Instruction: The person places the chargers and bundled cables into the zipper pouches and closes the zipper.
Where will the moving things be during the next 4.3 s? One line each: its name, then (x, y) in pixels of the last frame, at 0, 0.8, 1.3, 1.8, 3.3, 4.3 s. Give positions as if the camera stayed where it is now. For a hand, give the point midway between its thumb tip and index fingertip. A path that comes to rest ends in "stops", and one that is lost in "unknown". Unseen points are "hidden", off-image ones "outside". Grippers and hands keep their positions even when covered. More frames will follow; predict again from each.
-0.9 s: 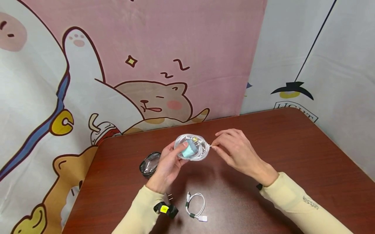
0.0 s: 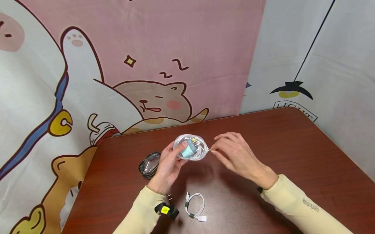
white-rimmed clear zipper pouch with blue charger: (190, 148) (190, 146) (189, 145) (191, 144) (196, 149) (199, 157)
left hand: (190, 142) (188, 141) (188, 140) (188, 140) (194, 143) (199, 148)
right hand: (216, 153) (214, 156) (211, 157) (209, 157) (218, 151) (213, 147)

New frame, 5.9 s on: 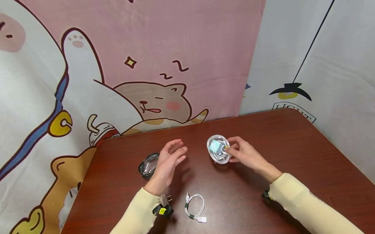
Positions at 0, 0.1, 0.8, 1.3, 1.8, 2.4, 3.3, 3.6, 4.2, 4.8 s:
white-rimmed clear zipper pouch with blue charger: (219, 149) (221, 149) (231, 150) (229, 152) (229, 152) (242, 146) (250, 147) stops
left hand: (188, 145) (186, 145) (179, 147) (172, 146) (160, 147) (146, 151) (145, 154) (150, 156) (156, 162) (157, 163)
right hand: (231, 146) (233, 146) (243, 149) (241, 152) (236, 158) (245, 150) (252, 147) (249, 146) (240, 150) (237, 152)

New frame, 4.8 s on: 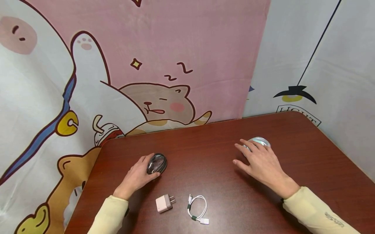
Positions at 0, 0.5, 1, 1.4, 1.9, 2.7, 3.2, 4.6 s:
black-rimmed clear zipper pouch: (156, 165) (159, 161) (173, 157) (184, 156) (185, 155) (190, 150) (196, 148) (203, 164)
left hand: (160, 164) (164, 159) (176, 153) (183, 151) (185, 149) (187, 145) (191, 146) (196, 154)
right hand: (240, 153) (238, 153) (229, 153) (214, 158) (202, 160) (204, 153) (206, 152) (210, 156)

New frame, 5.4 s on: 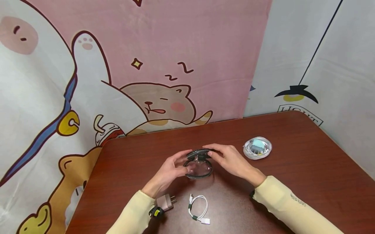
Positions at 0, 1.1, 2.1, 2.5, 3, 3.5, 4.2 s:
black-rimmed clear zipper pouch: (199, 164) (187, 158) (169, 160) (171, 160) (176, 157) (183, 155) (192, 154)
coiled white USB cable with dark ties: (199, 207) (199, 207) (199, 207) (198, 208) (204, 206) (211, 191) (217, 170)
left hand: (195, 161) (182, 154) (164, 157) (166, 157) (171, 154) (177, 152) (187, 151)
right hand: (210, 151) (208, 150) (199, 194) (204, 198) (214, 195) (224, 182) (228, 166)

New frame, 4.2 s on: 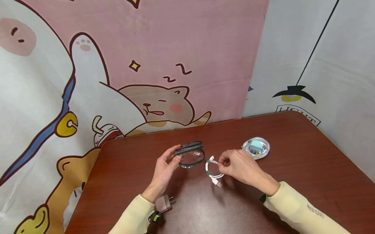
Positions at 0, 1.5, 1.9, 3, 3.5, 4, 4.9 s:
black-rimmed clear zipper pouch: (190, 155) (203, 159) (204, 159) (196, 155) (196, 156) (190, 154) (165, 156)
coiled white USB cable with dark ties: (215, 170) (205, 165) (204, 162) (198, 158) (198, 158) (192, 156) (168, 157)
left hand: (185, 151) (199, 157) (198, 155) (188, 150) (188, 151) (183, 150) (158, 153)
right hand: (226, 167) (221, 162) (219, 158) (212, 155) (211, 158) (209, 155) (183, 189)

